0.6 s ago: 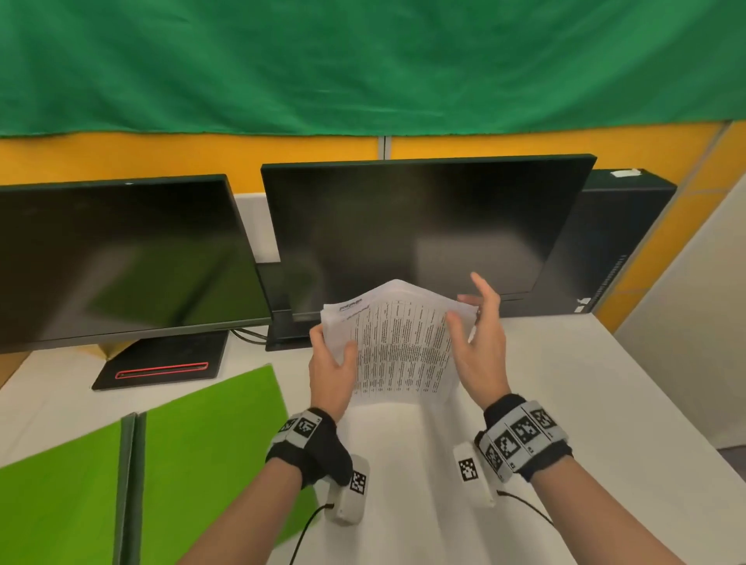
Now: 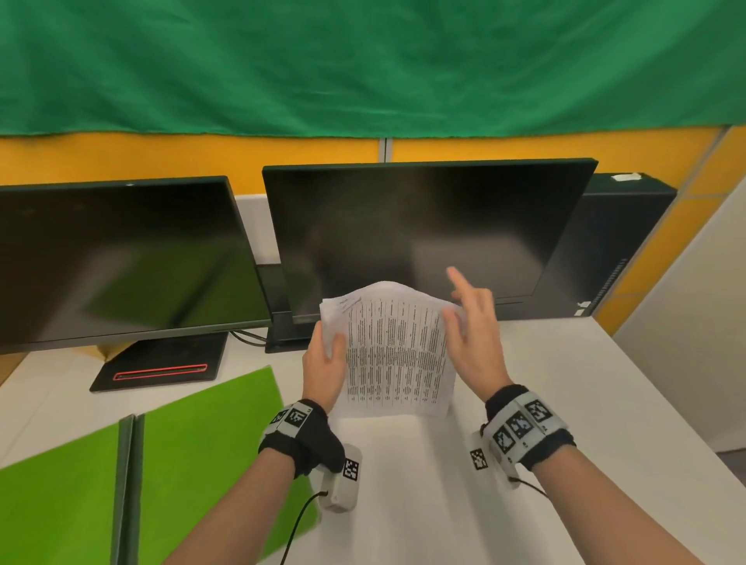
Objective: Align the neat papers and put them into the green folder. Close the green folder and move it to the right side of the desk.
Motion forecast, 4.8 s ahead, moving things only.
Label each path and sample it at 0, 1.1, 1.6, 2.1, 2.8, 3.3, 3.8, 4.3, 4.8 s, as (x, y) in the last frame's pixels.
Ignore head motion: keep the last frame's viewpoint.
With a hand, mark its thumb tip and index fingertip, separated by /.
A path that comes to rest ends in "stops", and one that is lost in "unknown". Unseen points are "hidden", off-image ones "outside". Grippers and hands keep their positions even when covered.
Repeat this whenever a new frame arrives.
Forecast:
stack of printed papers: (392, 352) (401, 361) (408, 370) (389, 340) (365, 385) (416, 433) (402, 443) (379, 453) (385, 450)
green folder: (146, 483) (146, 483) (146, 483) (146, 483) (146, 483) (185, 499) (301, 470) (297, 473) (306, 466)
left hand: (342, 333)/(341, 317) (371, 300)/(338, 284) (358, 342)/(358, 340) (342, 352)/(341, 344) (286, 383)/(294, 385) (302, 452)/(264, 436) (254, 423)/(254, 413) (178, 450)/(151, 476) (280, 357)/(302, 375)
right hand: (443, 315)/(451, 274) (437, 333)/(431, 324) (442, 354)/(441, 342) (416, 350)/(422, 337) (414, 380)/(406, 378) (462, 441)/(452, 434) (439, 451)/(432, 445) (423, 441)/(430, 430) (443, 426)/(443, 419)

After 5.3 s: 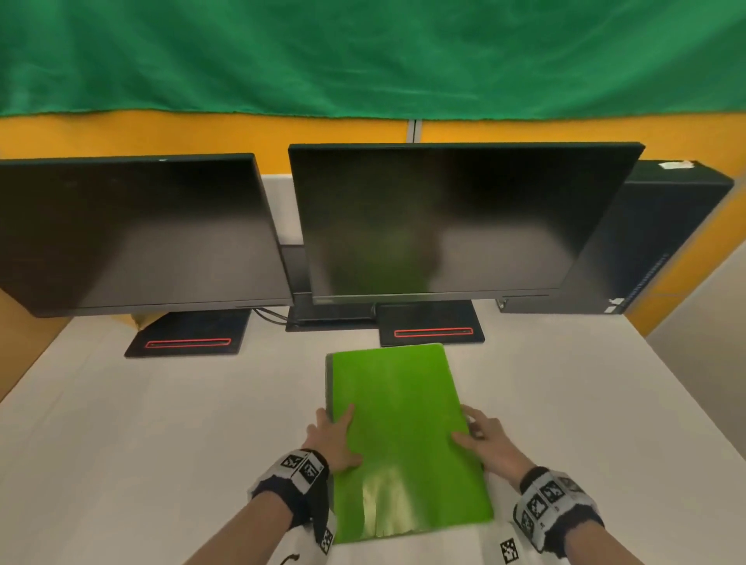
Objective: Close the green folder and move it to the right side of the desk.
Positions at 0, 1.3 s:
green folder: (402, 438) (585, 404)
left hand: (363, 461)/(353, 403) (530, 432)/(536, 382)
right hand: (445, 433)/(454, 409) (595, 415)/(624, 396)

